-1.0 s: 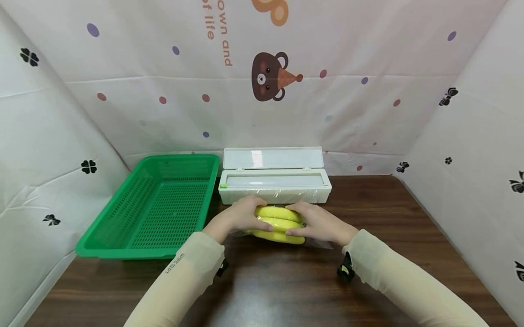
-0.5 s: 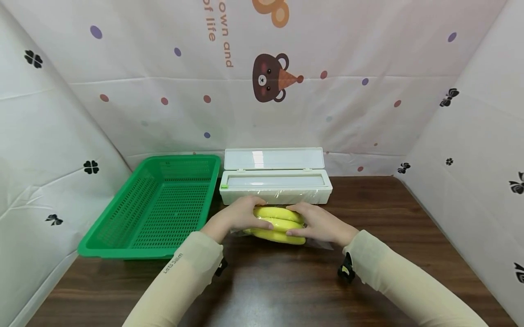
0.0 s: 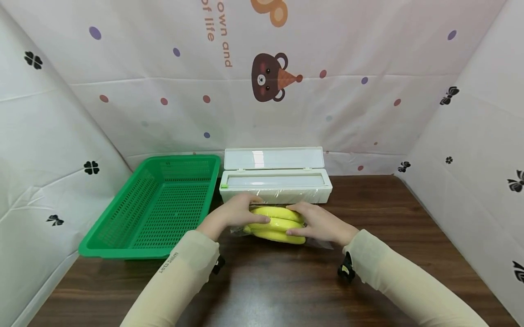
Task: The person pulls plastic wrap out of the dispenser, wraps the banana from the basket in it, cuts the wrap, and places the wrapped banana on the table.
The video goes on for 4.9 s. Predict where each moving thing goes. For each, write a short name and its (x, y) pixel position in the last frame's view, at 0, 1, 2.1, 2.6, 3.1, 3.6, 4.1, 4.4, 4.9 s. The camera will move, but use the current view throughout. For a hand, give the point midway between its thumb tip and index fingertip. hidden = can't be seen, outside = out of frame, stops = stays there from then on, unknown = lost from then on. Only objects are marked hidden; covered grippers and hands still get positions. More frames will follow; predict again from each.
yellow banana bunch: (277, 223) (279, 221) (278, 212) (278, 211) (278, 215) (279, 219) stops
right hand: (288, 223) (287, 214) (285, 202) (286, 201) (287, 206) (288, 210) stops

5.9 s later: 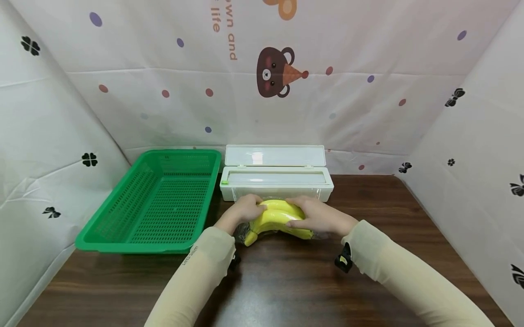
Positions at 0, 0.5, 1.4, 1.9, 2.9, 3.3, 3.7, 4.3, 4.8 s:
left hand: (266, 207) (263, 203) (236, 189) (233, 186) stops

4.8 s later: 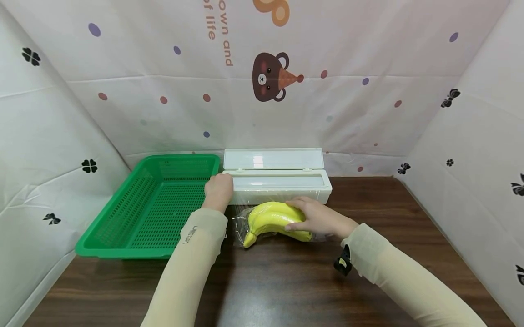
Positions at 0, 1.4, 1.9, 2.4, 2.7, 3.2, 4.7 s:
right hand: (288, 215) (309, 197) (320, 192) (327, 190) stops

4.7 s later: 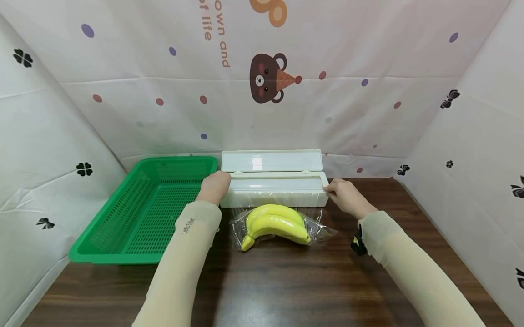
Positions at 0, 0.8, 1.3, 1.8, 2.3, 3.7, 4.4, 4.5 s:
left hand: (225, 189) (230, 189) (232, 188) (234, 189) (234, 193) (241, 192) stops

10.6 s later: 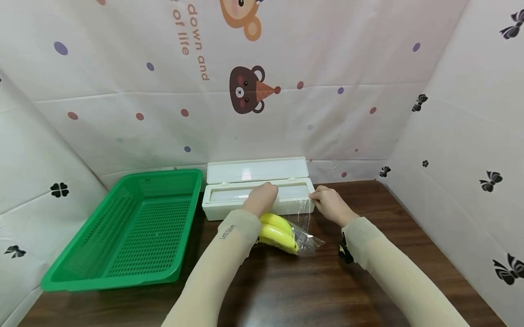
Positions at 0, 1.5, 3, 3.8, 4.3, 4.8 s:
left hand: (271, 202) (286, 201) (296, 199) (299, 195) stops

